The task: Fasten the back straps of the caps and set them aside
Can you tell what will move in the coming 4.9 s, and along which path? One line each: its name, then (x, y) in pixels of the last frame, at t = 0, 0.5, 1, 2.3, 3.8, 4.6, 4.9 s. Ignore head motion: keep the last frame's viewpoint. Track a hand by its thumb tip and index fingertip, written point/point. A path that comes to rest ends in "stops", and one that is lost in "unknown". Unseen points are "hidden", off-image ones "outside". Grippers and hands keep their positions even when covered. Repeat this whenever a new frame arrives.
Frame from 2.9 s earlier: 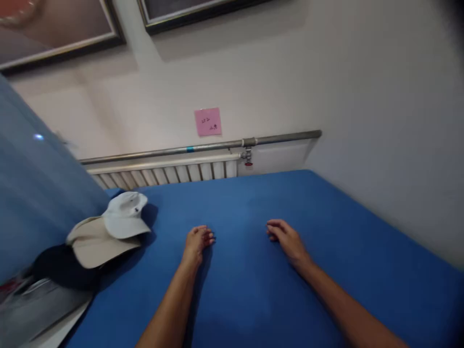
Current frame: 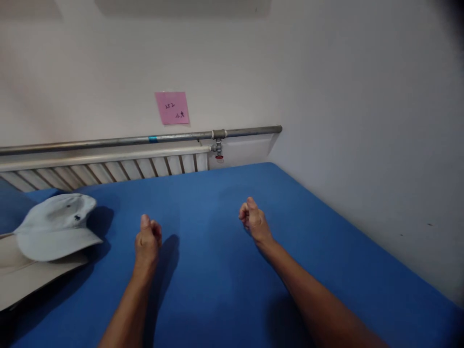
white baseball cap with navy logo: (58, 225) (58, 225) (78, 215) (213, 209) (199, 245) (211, 240) (209, 248)
right hand: (251, 197)/(243, 218) (212, 231)/(213, 236) (212, 231)/(212, 237) (223, 227)/(225, 223) (219, 255)/(200, 245) (243, 222)/(240, 225) (233, 233)/(229, 233)

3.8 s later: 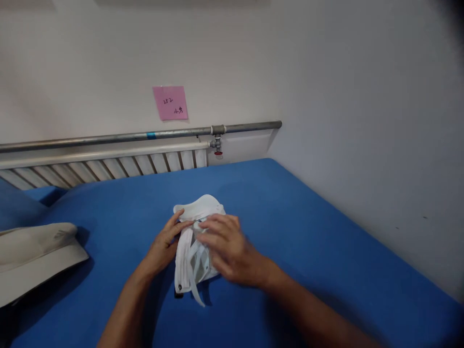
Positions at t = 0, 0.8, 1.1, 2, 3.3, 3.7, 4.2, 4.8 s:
white baseball cap with navy logo: (197, 240) (209, 234) (207, 243) (200, 248) (199, 252) stops
left hand: (183, 235)/(193, 223) (183, 239)/(191, 238) (194, 250)/(193, 248) (204, 252)/(207, 251) (190, 246)/(189, 239) (190, 241)/(189, 239) (192, 245)/(189, 239) (195, 246)/(195, 244)
right hand: (218, 249)/(198, 240) (241, 217)/(238, 219) (231, 227)/(227, 228) (225, 242)/(213, 245) (213, 240)/(211, 237) (211, 244)/(210, 240) (208, 246)/(206, 246) (205, 252)/(205, 254)

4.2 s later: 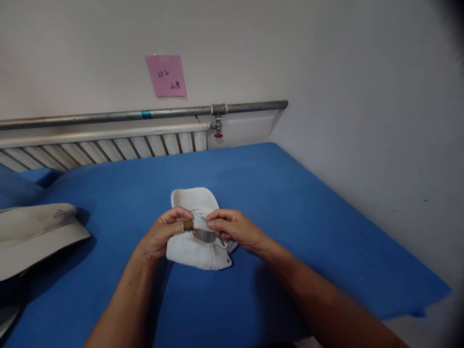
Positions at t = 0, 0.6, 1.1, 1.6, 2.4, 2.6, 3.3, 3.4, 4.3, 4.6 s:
left hand: (192, 224)/(190, 218) (195, 224)/(195, 223) (195, 224)/(194, 220) (195, 236)/(196, 225) (197, 229)/(197, 224) (197, 228)/(194, 224) (198, 231)/(196, 225) (199, 232)/(197, 226) (202, 228)/(199, 224) (195, 226)/(192, 238)
right hand: (208, 224)/(206, 224) (206, 230)/(205, 232) (208, 229)/(208, 233) (204, 233)/(204, 232) (204, 233)/(206, 230) (207, 235)/(208, 225) (211, 235)/(208, 222) (212, 234)/(210, 222) (204, 240)/(204, 230) (207, 238)/(209, 230)

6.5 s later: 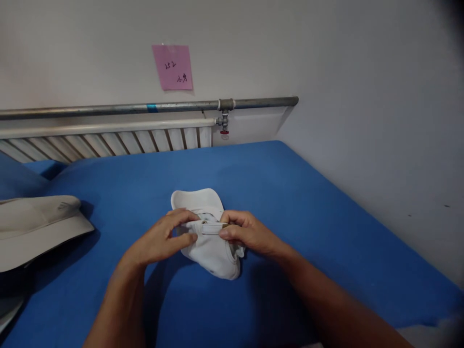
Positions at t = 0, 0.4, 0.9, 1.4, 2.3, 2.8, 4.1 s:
left hand: (197, 236)/(201, 227) (202, 239)/(207, 237) (202, 228)/(207, 214) (212, 230)/(211, 214) (213, 234)/(210, 222) (213, 231)/(211, 219) (208, 226)/(209, 221)
right hand: (218, 233)/(228, 234) (220, 234)/(211, 234) (215, 233)/(217, 234) (218, 231)/(222, 235) (217, 237)/(214, 241) (216, 235)/(218, 242) (225, 230)/(222, 227)

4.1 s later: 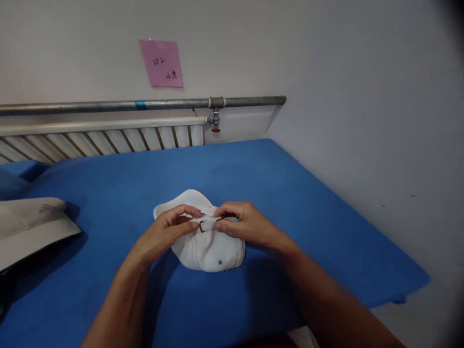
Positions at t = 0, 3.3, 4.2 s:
white baseball cap with navy logo: (203, 234) (188, 215) (209, 220)
right hand: (215, 225)/(213, 222) (216, 201)/(215, 202) (232, 196)/(227, 190)

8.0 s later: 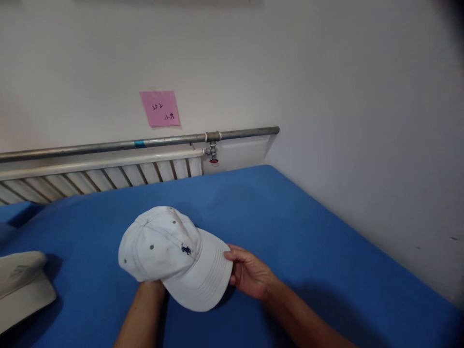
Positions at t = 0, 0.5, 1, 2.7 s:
white baseball cap with navy logo: (173, 255) (221, 200) (260, 182) (274, 170)
right hand: (222, 253)/(219, 247) (256, 217)/(255, 213) (281, 202)/(282, 199) (298, 179)/(293, 179)

